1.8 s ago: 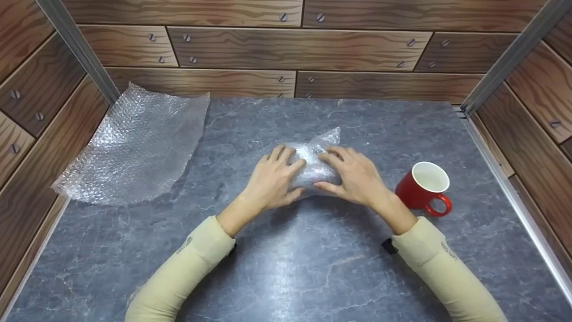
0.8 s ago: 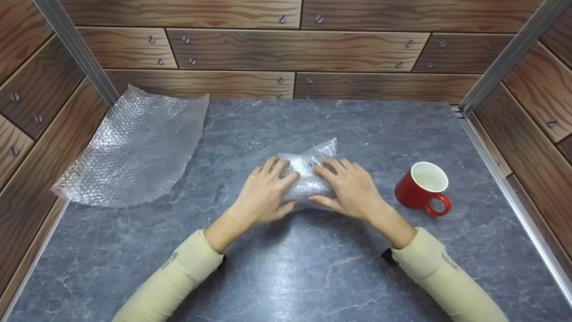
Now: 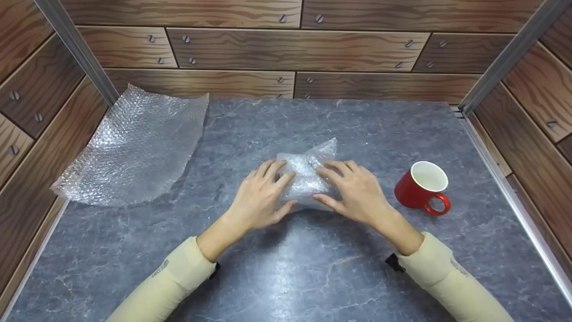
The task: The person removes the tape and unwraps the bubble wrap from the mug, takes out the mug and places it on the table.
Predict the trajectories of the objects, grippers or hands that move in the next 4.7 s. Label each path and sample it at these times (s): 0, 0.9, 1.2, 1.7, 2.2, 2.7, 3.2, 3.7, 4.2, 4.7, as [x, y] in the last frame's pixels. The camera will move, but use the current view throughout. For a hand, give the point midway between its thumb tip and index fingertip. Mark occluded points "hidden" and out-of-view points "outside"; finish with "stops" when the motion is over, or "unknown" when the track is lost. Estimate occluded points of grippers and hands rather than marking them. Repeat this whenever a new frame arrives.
left hand: [304, 190] [305, 202] [305, 199] stops
right hand: [323, 187] [339, 188] [337, 187] [334, 185] [328, 185] [321, 188] stops

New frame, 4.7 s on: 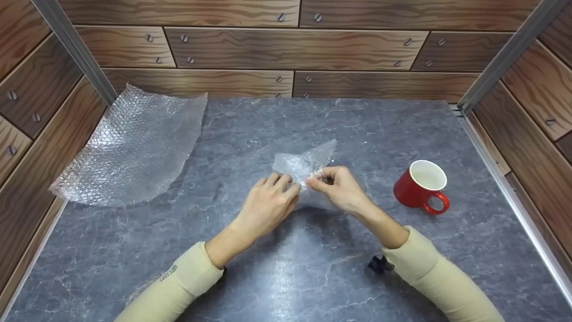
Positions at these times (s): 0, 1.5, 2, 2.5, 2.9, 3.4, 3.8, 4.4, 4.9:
right hand: [317, 189] [315, 188] [316, 186] [319, 180] [321, 168] [325, 152] [325, 143] [324, 128] [322, 127]

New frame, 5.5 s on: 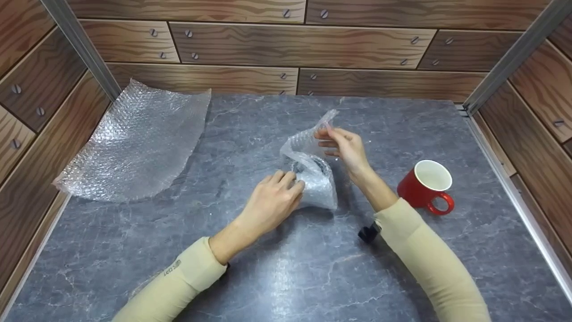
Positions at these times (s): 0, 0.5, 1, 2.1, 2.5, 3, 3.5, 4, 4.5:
left hand: [308, 194] [308, 194] [308, 194] [304, 185] [298, 179] [302, 180] stops
right hand: [330, 136] [333, 158] [333, 174] [331, 185] [331, 185] [332, 185] [332, 187] [332, 190] [334, 193]

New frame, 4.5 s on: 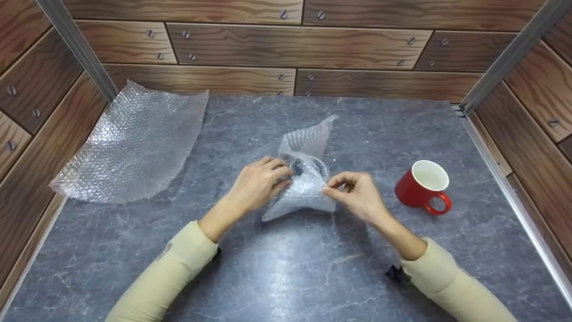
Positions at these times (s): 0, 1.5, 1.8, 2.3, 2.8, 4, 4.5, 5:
bubble wrap sheet: [306, 174] [305, 177] [305, 179] [304, 183] [304, 188] [303, 192] stops
right hand: [332, 194] [335, 204] [334, 209] [333, 219] [327, 235] [318, 248] [319, 247] [325, 228]

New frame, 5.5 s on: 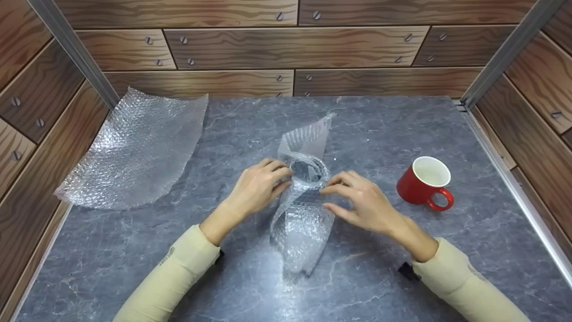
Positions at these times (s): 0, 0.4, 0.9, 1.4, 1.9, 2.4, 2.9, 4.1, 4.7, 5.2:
left hand: [301, 182] [301, 182] [301, 182] [301, 182] [303, 183] [311, 192] [315, 193] [314, 193] [309, 189] [305, 187]
right hand: [330, 203] [328, 196] stops

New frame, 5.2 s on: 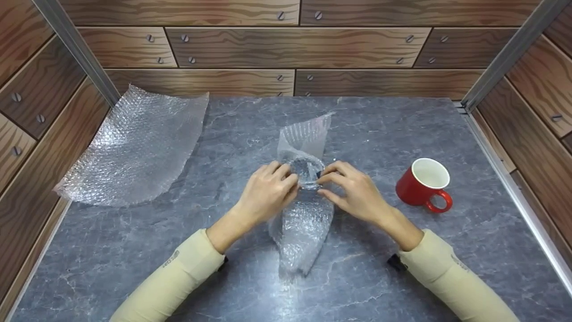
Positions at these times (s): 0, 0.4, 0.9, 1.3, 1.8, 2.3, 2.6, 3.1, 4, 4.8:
bubble wrap sheet: [304, 193] [303, 192] [299, 189] [297, 187] [293, 185] [290, 183] [288, 183] [285, 182] [280, 181] [278, 181]
left hand: [304, 187] [301, 185] [291, 181] [284, 178] [274, 170] [266, 162] [262, 165] [255, 170] [246, 176] [241, 183]

